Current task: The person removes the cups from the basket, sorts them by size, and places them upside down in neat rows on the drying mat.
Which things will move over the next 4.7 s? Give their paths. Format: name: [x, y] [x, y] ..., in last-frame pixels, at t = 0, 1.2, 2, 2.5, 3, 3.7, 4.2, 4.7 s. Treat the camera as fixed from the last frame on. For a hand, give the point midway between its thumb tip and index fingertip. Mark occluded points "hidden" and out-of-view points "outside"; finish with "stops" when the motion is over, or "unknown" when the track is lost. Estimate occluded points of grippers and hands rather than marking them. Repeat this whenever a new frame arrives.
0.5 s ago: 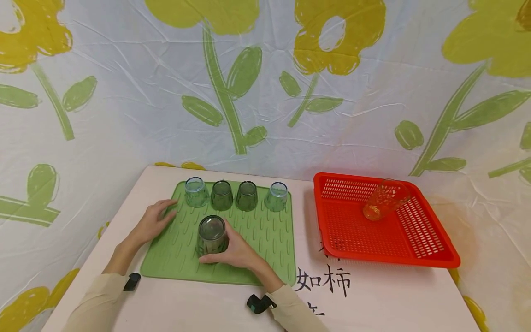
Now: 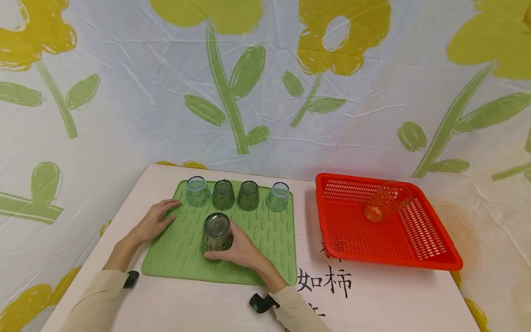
right hand: [209, 237] [212, 236] [258, 217] [289, 204] [322, 195] [367, 185] [401, 184] [407, 193]

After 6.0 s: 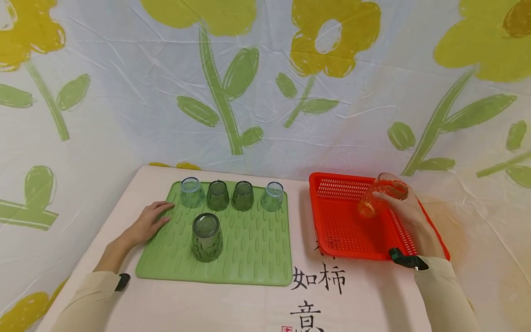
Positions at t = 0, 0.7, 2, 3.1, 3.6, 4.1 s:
tall yellow glass: [380, 196] [376, 198] [353, 204] [314, 215] [292, 221] [284, 224]
left hand: [171, 212] [173, 208] [207, 189] [263, 215] [280, 229] [279, 232]
right hand: [385, 186] [380, 188] [357, 196] [316, 209] [299, 214] [295, 215]

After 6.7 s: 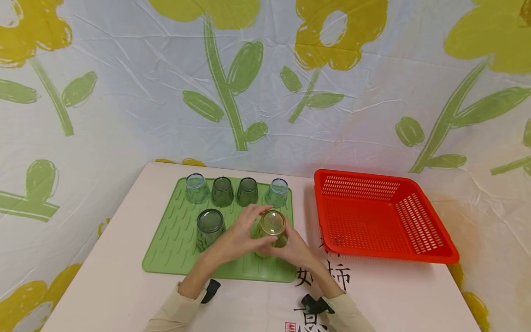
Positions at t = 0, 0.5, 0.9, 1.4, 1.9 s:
left hand: [275, 224] [269, 219] [255, 213] [228, 204] [200, 193]
right hand: [266, 230] [275, 223] [294, 210] [323, 207] [354, 200]

